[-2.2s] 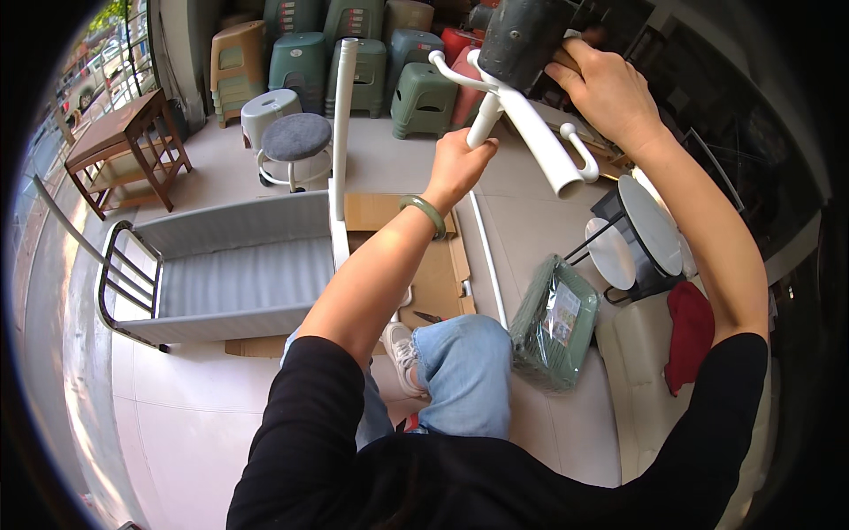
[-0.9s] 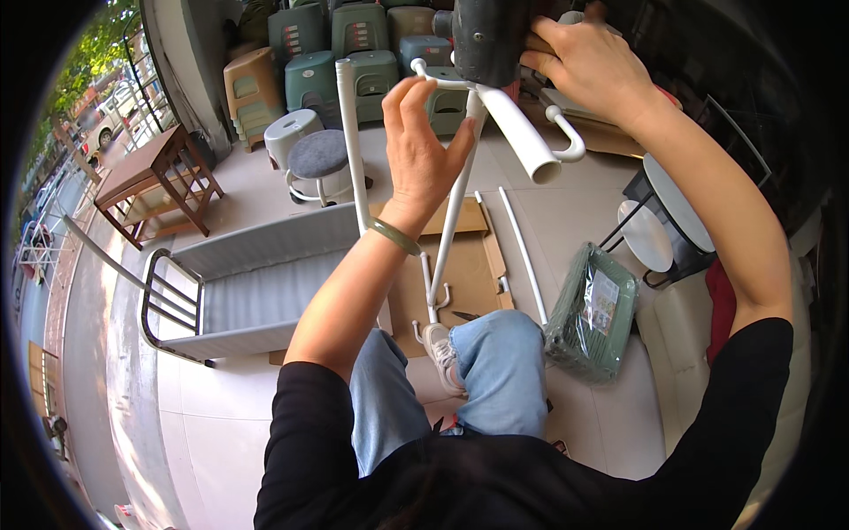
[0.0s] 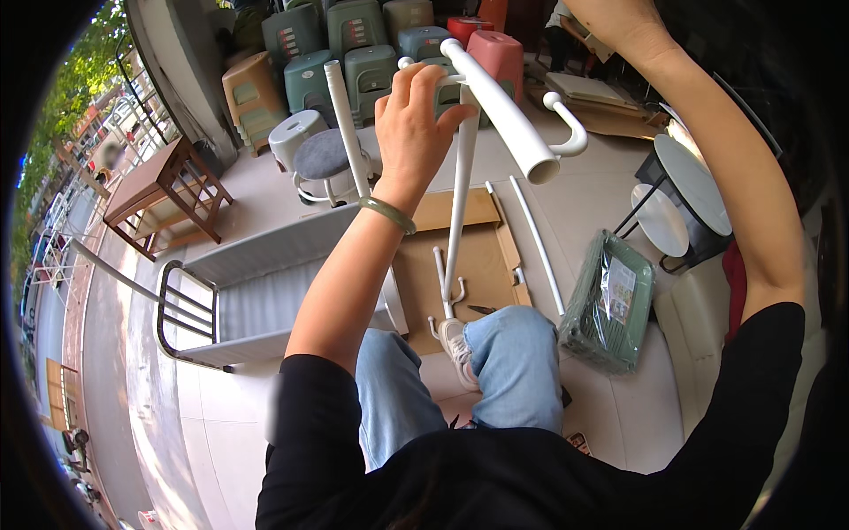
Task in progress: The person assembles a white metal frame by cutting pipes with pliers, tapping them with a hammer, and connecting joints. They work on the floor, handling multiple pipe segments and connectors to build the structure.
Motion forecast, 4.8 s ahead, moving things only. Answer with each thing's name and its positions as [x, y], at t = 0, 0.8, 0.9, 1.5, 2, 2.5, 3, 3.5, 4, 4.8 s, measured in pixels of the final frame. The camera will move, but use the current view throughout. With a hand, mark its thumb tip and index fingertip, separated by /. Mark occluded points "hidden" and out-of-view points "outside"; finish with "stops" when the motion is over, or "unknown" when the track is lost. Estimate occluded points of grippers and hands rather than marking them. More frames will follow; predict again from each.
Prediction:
black rubber mallet: hidden [507, 9] [492, 34] [491, 6] [493, 34] [569, 83] [510, 333] [505, 343] [513, 344] [513, 344]
white crossbar with hooked ends: [460, 199] [459, 205] [460, 204] [454, 206] [457, 205] [475, 216] [508, 194] [507, 190] [438, 219] [404, 223]
long white pipe: [539, 242] [539, 242] [539, 242] [539, 242] [539, 242] [539, 242] [539, 242] [539, 242] [539, 242] [532, 224]
long white pipe: [517, 274] [517, 274] [517, 274] [517, 274] [517, 274] [517, 274] [517, 274] [517, 274] [517, 274] [525, 226]
left hand: [469, 110]/[441, 75] [478, 118]/[447, 79] [477, 119]/[449, 79] [473, 123]/[443, 80] [474, 125]/[443, 81] [459, 116]/[437, 68] [486, 91]/[484, 80] [495, 97]/[491, 111] [401, 144]/[401, 176] [425, 209]/[427, 228]
right hand: outside [531, 16]/[540, 9] [531, 39]/[544, 34] [532, 9]/[539, 2] [538, 39]/[554, 31] [585, 85]/[592, 81] [500, 347]/[502, 357] [514, 326]/[514, 330] [530, 305]/[538, 298] [526, 295]/[535, 292]

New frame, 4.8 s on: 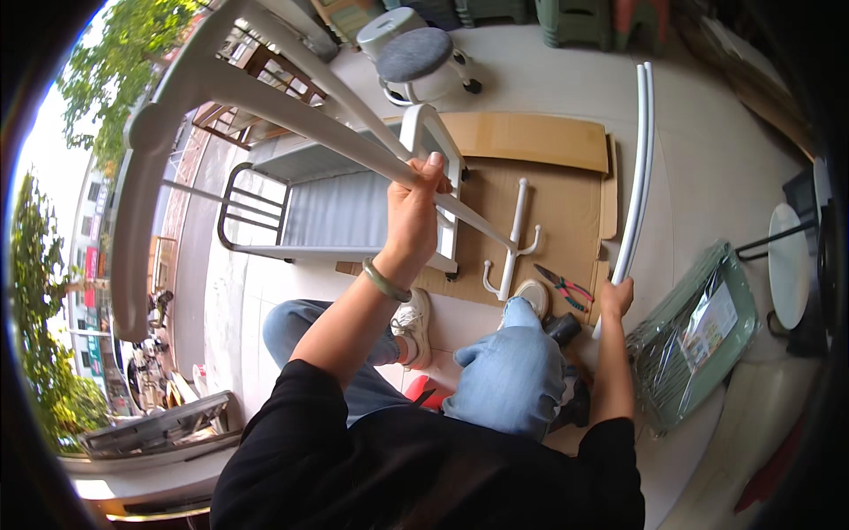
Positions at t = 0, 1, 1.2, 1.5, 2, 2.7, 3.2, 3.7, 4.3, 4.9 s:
white crossbar with hooked ends: [398, 172] [232, 232] [215, 221] [264, 208] [305, 155] [75, 117] hidden hidden [44, 215] [49, 228]
long white pipe: [646, 192] hidden hidden outside hidden hidden hidden hidden hidden hidden
long white pipe: [637, 192] hidden outside outside outside hidden hidden [77, 113] [67, 207] [69, 217]
left hand: [435, 155]/[434, 182] [164, 249]/[180, 251] [192, 210]/[209, 218] [244, 186]/[253, 196] [306, 135]/[314, 131] [73, 93]/[101, 65] unknown
right hand: [605, 280]/[619, 280] [467, 177]/[501, 160] [345, 189]/[370, 163] [357, 204]/[366, 169] outside unknown

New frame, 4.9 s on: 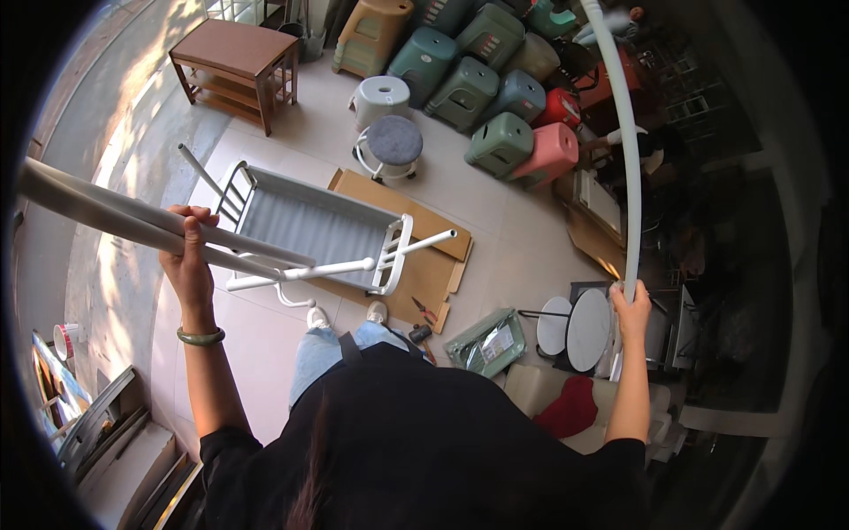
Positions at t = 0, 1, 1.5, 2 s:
white crossbar with hooked ends: [172, 244] [217, 222] [210, 237] [210, 251]
long white pipe: [631, 166] [609, 201] [603, 200] [591, 186]
long white pipe: [206, 235] [247, 212] [240, 227] [238, 240]
left hand: [193, 217]/[194, 207] [225, 198]/[229, 186] [215, 214]/[217, 202] [218, 227]/[220, 217]
right hand: [611, 276]/[619, 272] [529, 217]/[530, 216] [525, 217]/[526, 215] [513, 215]/[512, 213]

